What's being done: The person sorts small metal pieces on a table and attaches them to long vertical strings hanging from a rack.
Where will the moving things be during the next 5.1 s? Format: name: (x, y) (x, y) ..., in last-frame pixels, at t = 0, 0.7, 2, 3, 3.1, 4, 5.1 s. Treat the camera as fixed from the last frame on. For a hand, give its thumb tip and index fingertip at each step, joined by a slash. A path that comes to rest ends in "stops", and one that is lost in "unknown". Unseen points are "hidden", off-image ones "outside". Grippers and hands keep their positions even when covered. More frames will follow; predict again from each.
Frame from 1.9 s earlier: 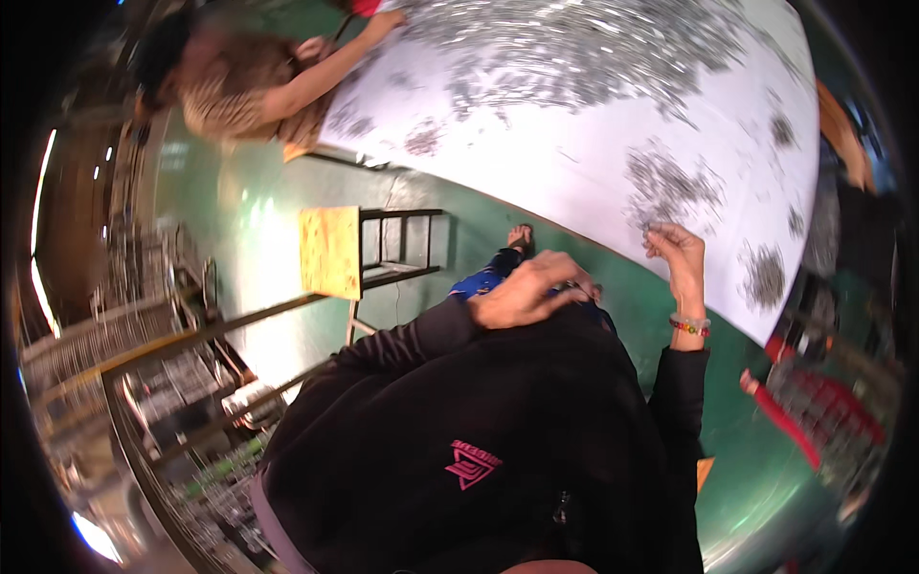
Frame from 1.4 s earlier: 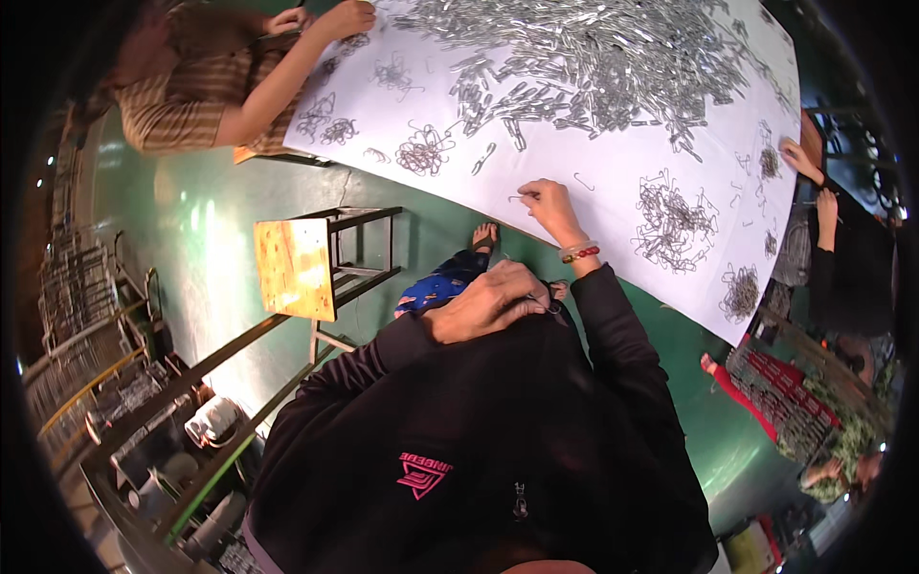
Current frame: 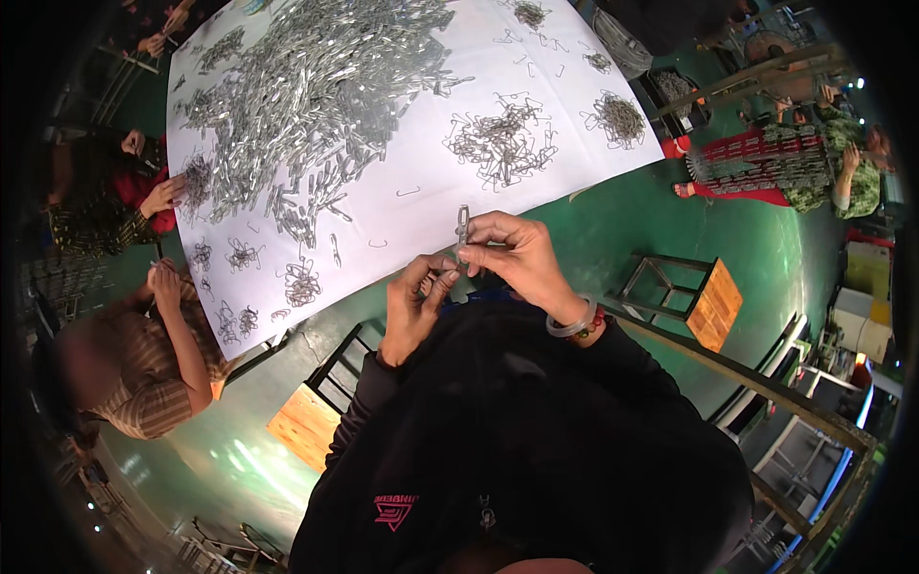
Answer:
chain of metal clips and wire hooks: (455, 260) (529, 257) (497, 254) (453, 263) (455, 259) (447, 275) (347, 350)
left hand: (454, 273)/(451, 268) (402, 195)/(401, 193) (508, 262)/(508, 257) (460, 273)/(452, 266) (462, 268)/(454, 260) (456, 288)/(441, 277) (257, 242)/(257, 240)
right hand: (465, 252)/(463, 237) (527, 267)/(533, 253) (511, 191)/(497, 177) (413, 156)/(406, 150) (422, 154)/(419, 150) (451, 267)/(448, 260) (385, 351)/(383, 339)

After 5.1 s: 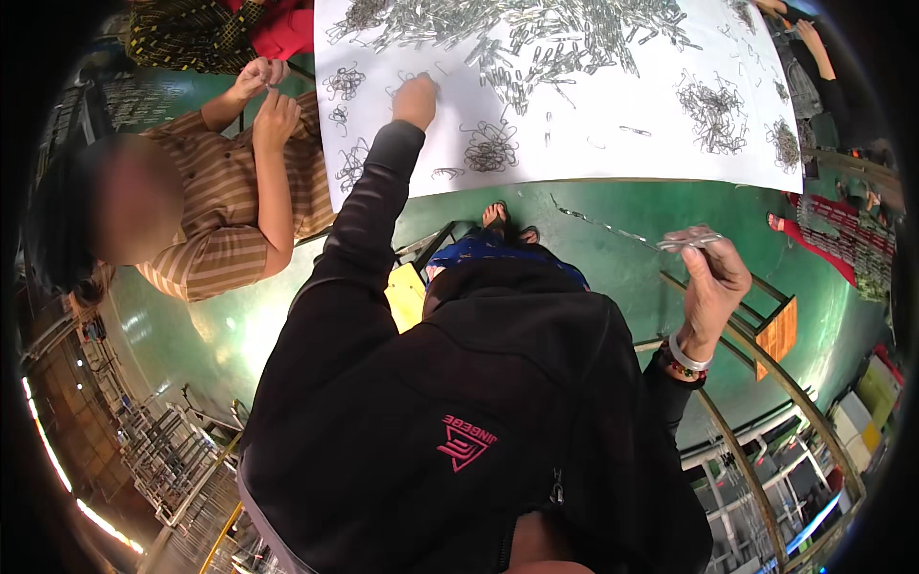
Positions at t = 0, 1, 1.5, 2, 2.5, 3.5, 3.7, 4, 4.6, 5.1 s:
chain of metal clips and wire hooks: (626, 234) (637, 249) (646, 245) (616, 212) (571, 211) (568, 273) (520, 276) (516, 269) (514, 242) (523, 236)
left hand: (427, 90)/(426, 89) (666, 239)/(666, 235) (653, 235)/(651, 231) (607, 280)/(609, 275) (569, 258)/(571, 255) (553, 221)/(574, 204) (609, 141)/(612, 133) (607, 150)/(607, 142) (421, 112)/(420, 102) (447, 55)/(447, 51)
right hand: (680, 249)/(691, 237) (637, 245)/(642, 235) (635, 254)/(649, 246) (640, 136)/(638, 125) (644, 163)/(645, 152) (567, 277)/(583, 276) (556, 287)/(571, 284) (547, 279)/(559, 276) (550, 244)/(564, 237) (550, 241)/(573, 236)

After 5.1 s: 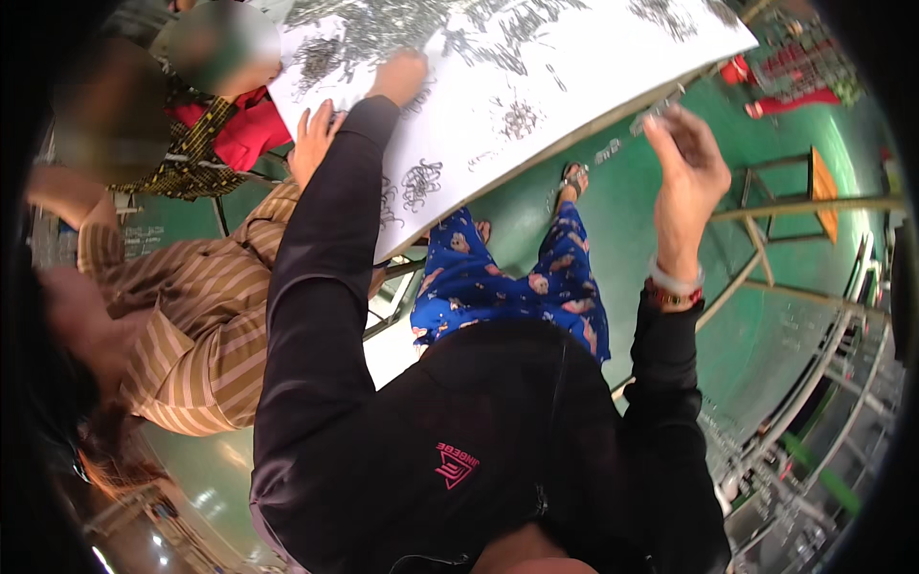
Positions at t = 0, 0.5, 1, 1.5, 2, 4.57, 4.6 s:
chain of metal clips and wire hooks: (617, 141) (635, 145) (701, 186) (716, 332) (740, 565) hidden hidden
left hand: (418, 69)/(417, 66) (639, 83)/(637, 66) (756, 147)/(753, 135) (761, 245)/(777, 221) (607, 168)/(611, 168) (495, 121)/(497, 117) (496, 125)/(497, 123)
right hand: (649, 123)/(664, 109) (652, 128)/(663, 103) (722, 167)/(747, 150) (822, 361)/(832, 355) unknown

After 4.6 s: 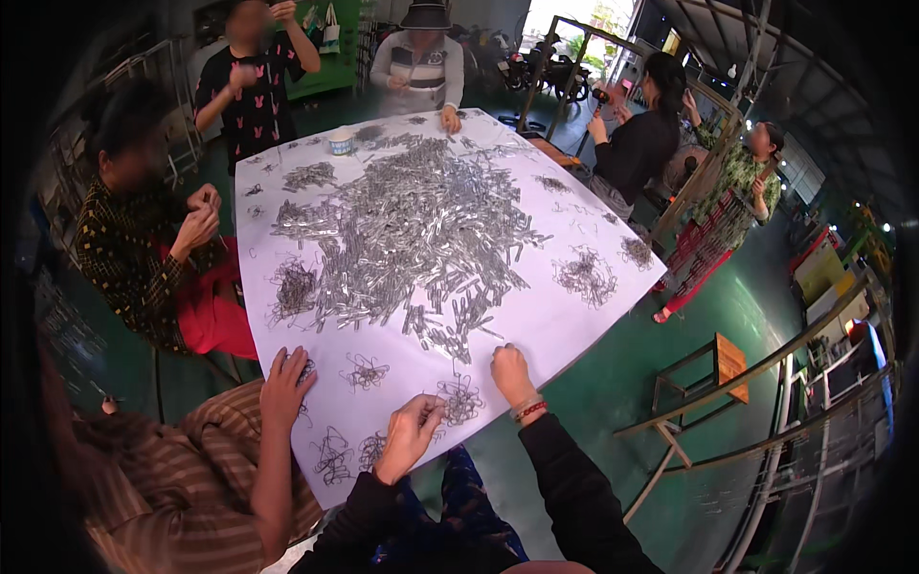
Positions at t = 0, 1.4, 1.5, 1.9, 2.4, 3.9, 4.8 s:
short chain of metal clips and wire hooks: hidden (455, 449) (456, 451) (462, 445) (453, 469) (516, 429) (534, 452)
left hand: (441, 410)/(442, 406) (452, 439)/(457, 435) (453, 441)/(458, 437) (457, 449)/(463, 446) (447, 466)/(452, 465) (502, 443)/(500, 437) (462, 361)/(464, 356)
right hand: (498, 358)/(502, 356) (461, 449)/(462, 434) (461, 453)/(462, 437) (497, 364)/(493, 357) (481, 341)/(485, 336) (521, 425)/(528, 414) (550, 443)/(559, 436)

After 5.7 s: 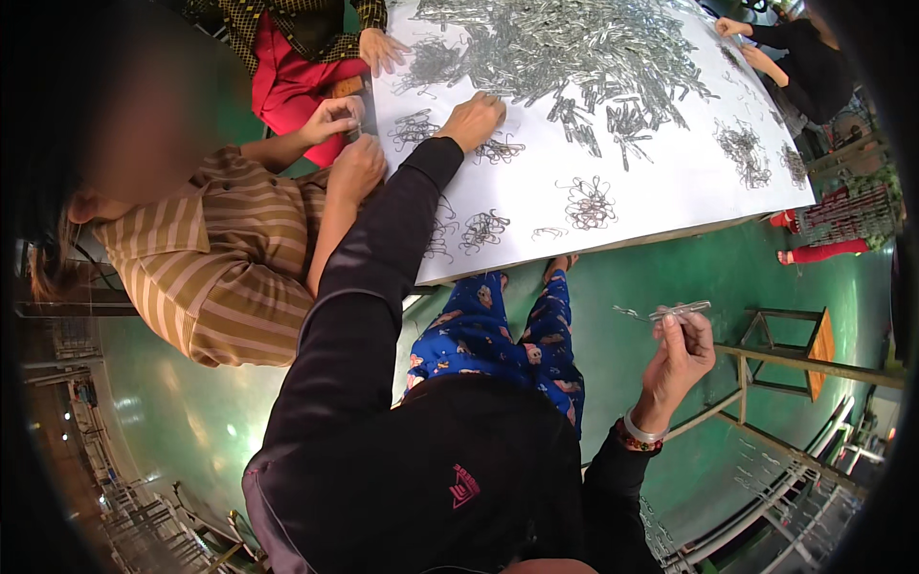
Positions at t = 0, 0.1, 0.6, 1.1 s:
short chain of metal clips and wire hooks: (653, 314) (652, 317) (653, 325) (660, 334)
left hand: (503, 118)/(500, 116) (503, 106)/(506, 102) (504, 119)/(507, 117) (586, 170)/(589, 165)
right hand: (669, 316)/(680, 311) (673, 318)/(684, 314) (681, 329)/(693, 325) (683, 337)/(693, 337)

